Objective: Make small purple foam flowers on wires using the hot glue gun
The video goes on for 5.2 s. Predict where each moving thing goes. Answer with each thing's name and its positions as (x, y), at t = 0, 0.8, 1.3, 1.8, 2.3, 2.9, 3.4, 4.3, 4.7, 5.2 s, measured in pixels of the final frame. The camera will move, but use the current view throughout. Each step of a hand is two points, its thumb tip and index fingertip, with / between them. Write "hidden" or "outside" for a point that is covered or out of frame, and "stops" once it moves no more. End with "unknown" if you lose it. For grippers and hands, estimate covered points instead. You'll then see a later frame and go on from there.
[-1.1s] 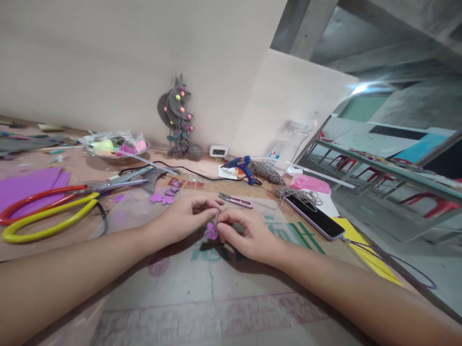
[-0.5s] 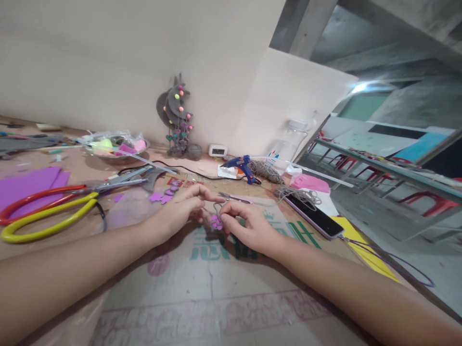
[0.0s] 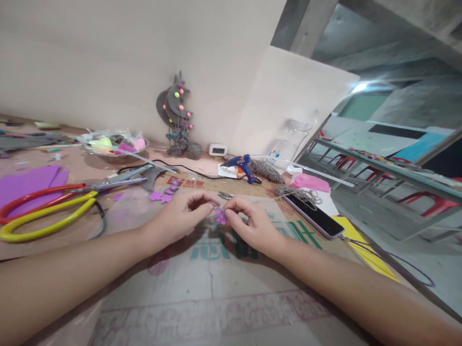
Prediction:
small purple foam flower: (220, 217) (222, 205) stops
left hand: (213, 206)/(218, 209) (217, 207)/(211, 218) (221, 208)/(218, 212) (217, 211)/(214, 222) (215, 205)/(205, 218) (218, 209)/(212, 220) stops
right hand: (227, 211)/(227, 219) (228, 204)/(228, 209) (226, 202)/(226, 209) (223, 206)/(223, 212) (225, 202)/(227, 217) (225, 203)/(223, 214) (224, 202)/(224, 208) (221, 204)/(220, 206) (220, 207)/(222, 213) (224, 201)/(220, 206)

